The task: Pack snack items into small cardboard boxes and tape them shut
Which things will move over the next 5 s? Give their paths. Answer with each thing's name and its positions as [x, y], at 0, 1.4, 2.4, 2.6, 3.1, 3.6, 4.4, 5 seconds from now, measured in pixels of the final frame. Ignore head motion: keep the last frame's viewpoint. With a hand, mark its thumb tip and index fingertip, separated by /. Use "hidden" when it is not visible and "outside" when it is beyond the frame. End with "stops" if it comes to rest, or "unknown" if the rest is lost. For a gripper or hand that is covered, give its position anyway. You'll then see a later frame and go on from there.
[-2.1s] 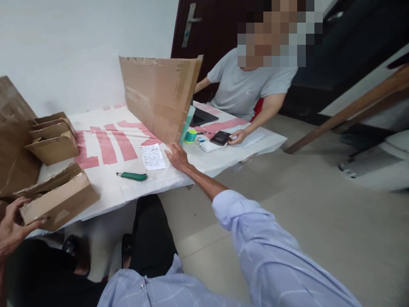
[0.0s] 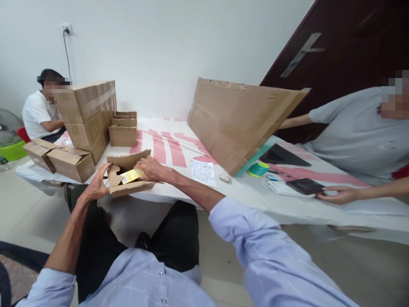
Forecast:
small brown cardboard box: [130, 176] [140, 177] [140, 177] [140, 177] [140, 177] [133, 162] [133, 160] [118, 150]
yellow snack box: [132, 176] [130, 158] [135, 154] [136, 147] [139, 142] [103, 119] [114, 128] [119, 133]
left hand: [115, 189]/[112, 164] [126, 166]/[120, 165] [133, 161]/[126, 158] [134, 156]/[126, 151] [135, 153]/[129, 147] [103, 131]/[93, 127] unknown
right hand: [139, 176]/[135, 171] [146, 160]/[141, 155] [148, 155]/[140, 154] [152, 149]/[143, 145] [154, 146]/[147, 138] [141, 161]/[138, 151] [147, 168]/[148, 166] [128, 152]/[126, 148]

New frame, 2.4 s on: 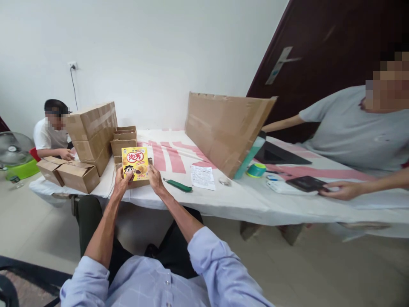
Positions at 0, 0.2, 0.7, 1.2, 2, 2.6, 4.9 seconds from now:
small brown cardboard box: [135, 182] [135, 182] [135, 182] [134, 171] [135, 170] [121, 161] [126, 148]
yellow snack box: [135, 164] [135, 158] [137, 153] [107, 136] [116, 143] [122, 147] hidden
left hand: [134, 170]/[128, 168] [134, 166]/[128, 162] [135, 162]/[129, 158] [107, 146]/[98, 143] unknown
right hand: [147, 163]/[141, 164] [149, 159]/[142, 155] [151, 155]/[145, 149] [142, 170]/[140, 161] [149, 177]/[149, 174] [131, 163]/[128, 159] [163, 193]/[162, 196]

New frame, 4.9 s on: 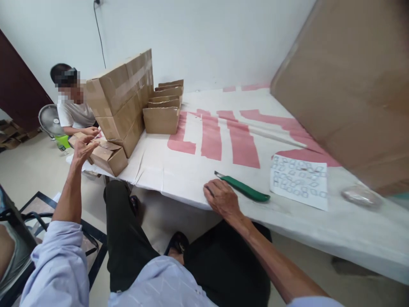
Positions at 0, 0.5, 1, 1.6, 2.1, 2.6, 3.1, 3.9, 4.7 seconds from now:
small brown cardboard box: [109, 157] [114, 160] [119, 164] [175, 181] [176, 186] [174, 182] [192, 181] [171, 175] [177, 173]
green utility knife: [243, 188] [243, 188] [232, 183] hidden hidden hidden hidden hidden hidden
right hand: [205, 187]/[203, 190] [205, 186]/[202, 188] [219, 177]/[215, 175] [212, 157]/[204, 160] [203, 169]/[197, 166] [198, 174]/[199, 159] [225, 177]/[222, 166] [172, 175]/[171, 177] [174, 176]/[176, 179]

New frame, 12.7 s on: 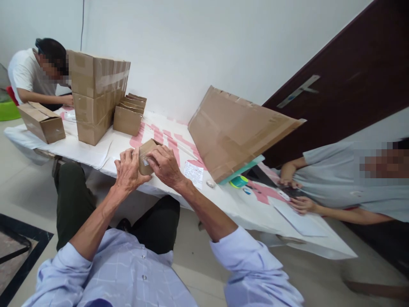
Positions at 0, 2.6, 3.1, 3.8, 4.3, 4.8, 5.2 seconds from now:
small brown cardboard box: [148, 158] [130, 150] [127, 150] [128, 158] [130, 165] [132, 168] [132, 168]
left hand: [147, 175]/[138, 149] [123, 161]/[117, 142] [118, 159]/[115, 138] [118, 169]/[110, 147] [118, 176]/[107, 152] [118, 178]/[110, 156] [118, 178]/[110, 161]
right hand: [147, 158]/[145, 159] [202, 175]/[198, 175] unknown

